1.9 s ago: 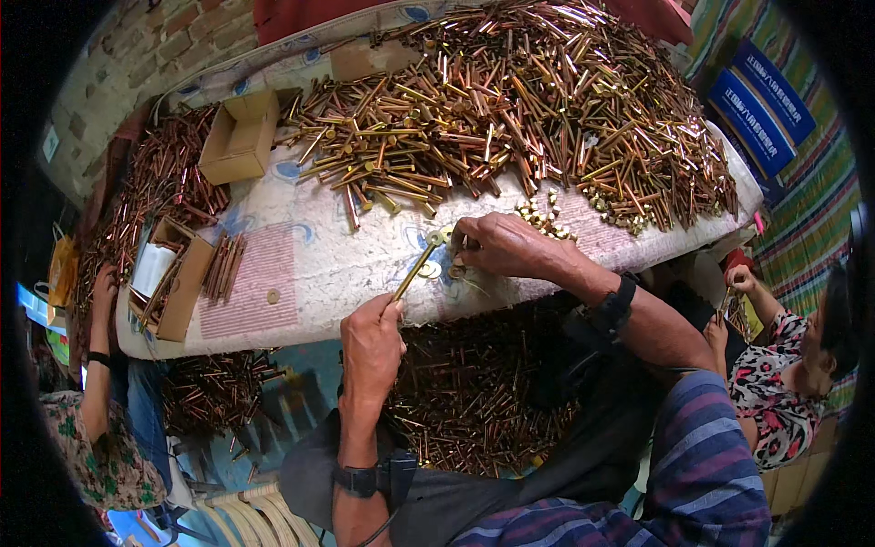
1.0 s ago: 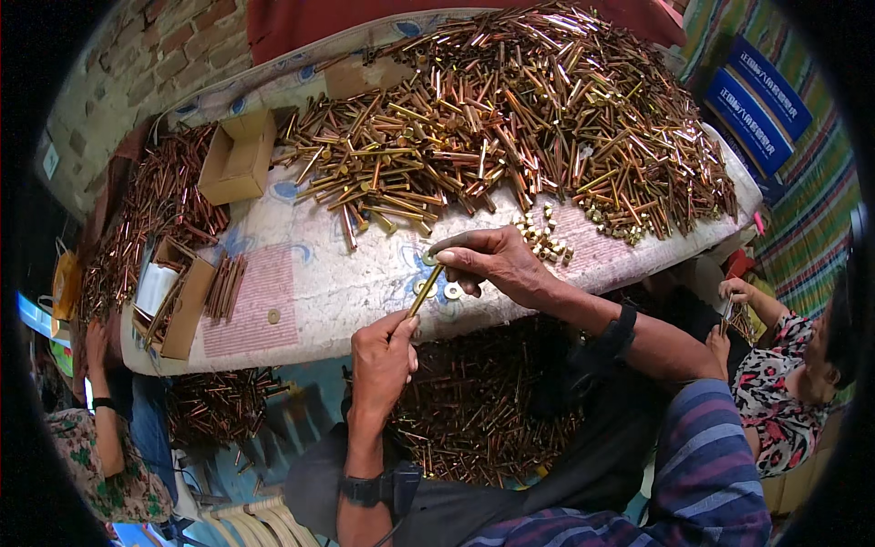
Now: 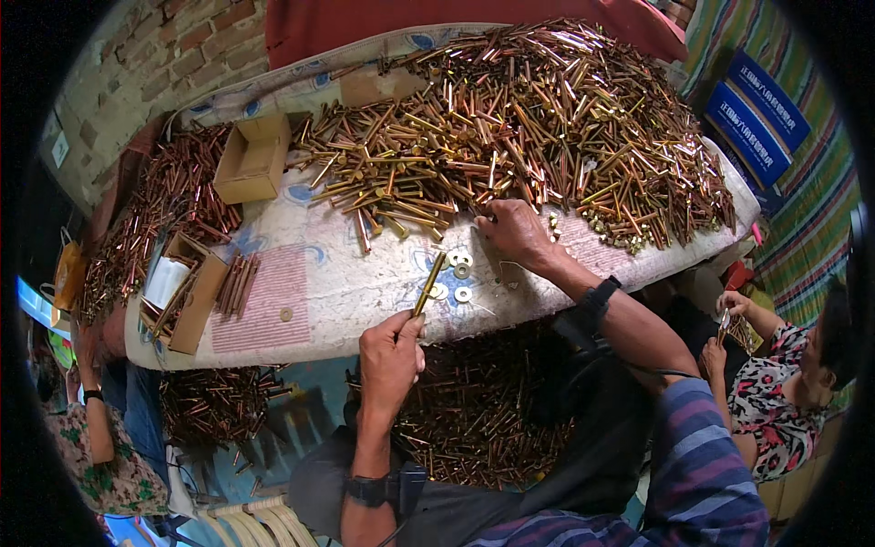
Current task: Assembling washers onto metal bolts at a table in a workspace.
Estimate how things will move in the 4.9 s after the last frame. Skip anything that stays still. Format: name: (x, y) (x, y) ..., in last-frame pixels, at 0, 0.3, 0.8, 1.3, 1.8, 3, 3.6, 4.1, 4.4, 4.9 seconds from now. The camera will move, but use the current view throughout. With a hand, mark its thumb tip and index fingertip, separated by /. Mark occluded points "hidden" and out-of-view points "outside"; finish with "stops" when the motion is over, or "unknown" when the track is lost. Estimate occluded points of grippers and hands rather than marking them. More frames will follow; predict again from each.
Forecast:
gold metal bolt: (429, 284) (428, 286) (448, 288) (445, 285) (440, 295) (498, 213) (514, 208) (501, 252) stops
flat metal washer: hidden hidden hidden hidden (431, 319) (473, 237) (495, 231) (495, 276) stops
copper-coloured metal sleeve: (484, 215) (481, 221) (455, 212) (453, 215) (454, 269) (506, 205) (521, 201) (503, 242) stops
left hand: (420, 316)/(427, 335) (419, 316)/(426, 335) (438, 318)/(444, 336) (446, 317)/(452, 337) (436, 323)/(443, 332) (438, 321)/(421, 296) (433, 318)/(420, 300) (437, 322)/(429, 306) (440, 319)/(433, 306) (445, 326)/(438, 312)
right hand: (482, 220)/(496, 218) (489, 231)/(504, 231) (470, 240)/(463, 247) (459, 251)/(446, 256) (456, 270)/(455, 272) (522, 186)/(521, 202) (512, 208)/(514, 217) (498, 243)/(502, 251) (498, 250)/(505, 257) (498, 252)/(503, 259)

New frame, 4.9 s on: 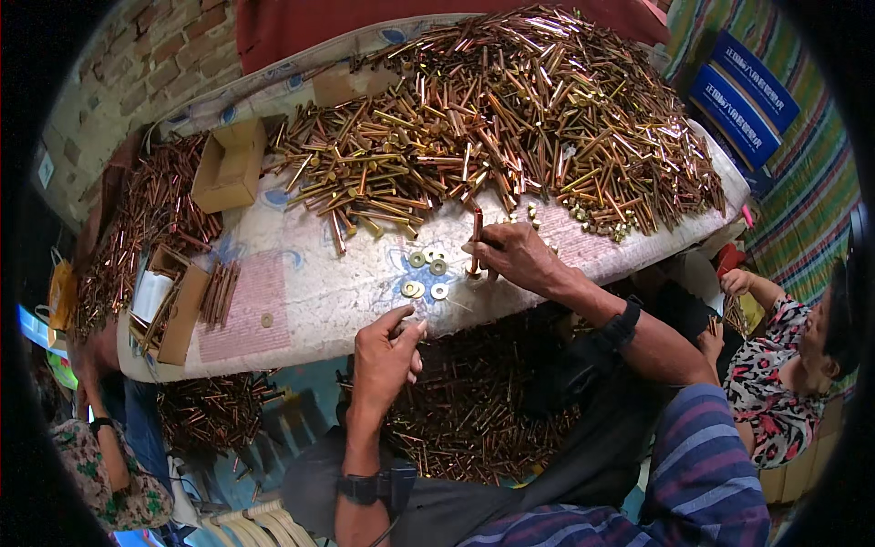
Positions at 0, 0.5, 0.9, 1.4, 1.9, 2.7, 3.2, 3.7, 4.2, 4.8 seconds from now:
gold metal bolt: (476, 246) (450, 277) (438, 285) (428, 285) (377, 287) (386, 272) (384, 283) (383, 290) (386, 290) (381, 296)
copper-coloured metal sleeve: (477, 237) (450, 262) (439, 274) (428, 276) (377, 282) (386, 267) (384, 277) (384, 284) (387, 286) (382, 293)
gold metal bolt: hidden hidden hidden hidden hidden (425, 216) (388, 265) (381, 243) (387, 244) (393, 239)
left hand: (421, 325)/(414, 311) (459, 315)/(458, 293) (443, 320)/(448, 314) (433, 309)/(436, 301) (387, 307)/(389, 309) (391, 284)/(392, 282) (390, 293)/(384, 281) (388, 301)/(379, 285) (393, 298)/(385, 284) (385, 306)/(378, 291)
right hand: (471, 247)/(478, 254) (449, 284)/(453, 285) (441, 291)/(442, 282) (435, 298)/(437, 288) (421, 211)/(431, 202) (444, 239)/(454, 252) (424, 283)/(428, 282) (436, 275)/(437, 277) (426, 286)/(427, 280) (425, 270)/(438, 286)

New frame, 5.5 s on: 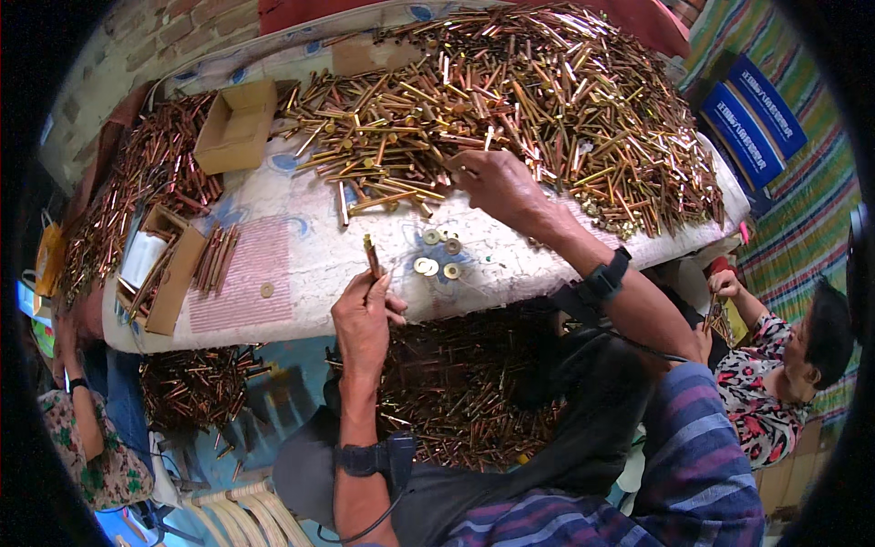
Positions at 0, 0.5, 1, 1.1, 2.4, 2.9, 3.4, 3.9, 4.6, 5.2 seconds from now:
gold metal bolt: (373, 263) (393, 262) (402, 270) (413, 272) (461, 290) (450, 295) (453, 297) stops
copper-coloured metal sleeve: (373, 261) (393, 262) (402, 271) (413, 273) (460, 291) (450, 295) (453, 297) stops
small gold cone nut: hidden (513, 216) (506, 208) (495, 225) (499, 265) (489, 273) (490, 278) (482, 288) stops
left hand: (386, 277)/(389, 272) (405, 284)/(408, 278) (416, 298)/(419, 296) (424, 302)/(429, 302) (438, 296)/(442, 321) (421, 281)/(430, 313) (422, 282)/(430, 315) stops
right hand: (458, 174)/(451, 163) (511, 221)/(511, 215) (507, 211)/(513, 205) (495, 225)/(494, 224) (500, 280)/(488, 264) (495, 288)/(485, 269) (495, 290)/(491, 272) (489, 288)/(497, 293) (485, 293)/(495, 305) (475, 283)/(497, 316)

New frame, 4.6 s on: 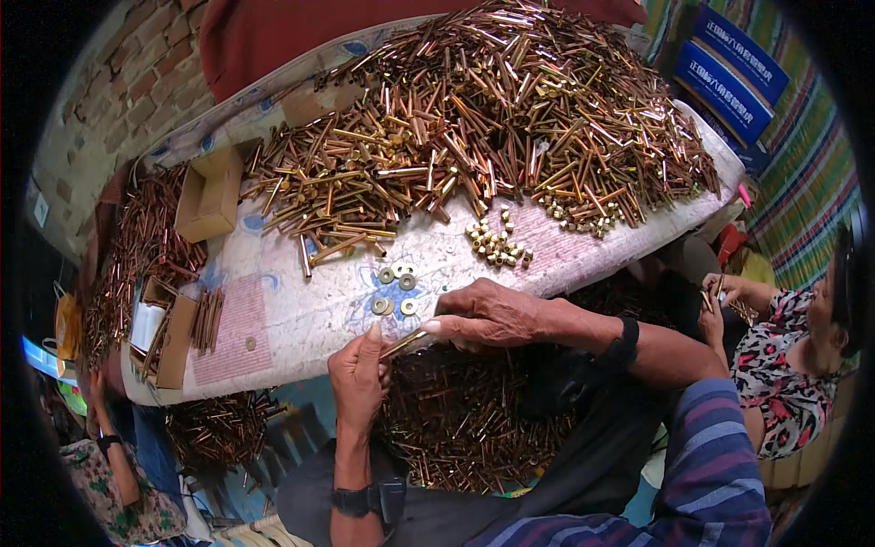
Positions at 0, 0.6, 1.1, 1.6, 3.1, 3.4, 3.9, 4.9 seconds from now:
copper-gold metal bolt: hidden hidden hidden hidden (371, 219) (376, 317) (363, 306) (394, 310)
flat metal washer: (409, 306) (409, 306) (409, 306) (409, 306) (409, 306) (409, 306) (417, 306) (383, 321)
left hand: (372, 329)/(390, 352) (372, 328)/(391, 347) (370, 333)/(383, 350) (391, 336)/(394, 340) (370, 334)/(356, 314) (373, 332)/(368, 316) (364, 331)/(372, 332) (379, 340)/(384, 326)
right hand: (431, 327)/(453, 335) (420, 319)/(456, 345) (419, 327)/(441, 335) (427, 312)/(478, 335) (398, 211)/(411, 217) (389, 297)/(401, 295) (422, 317)/(425, 296) (387, 319)/(385, 305)

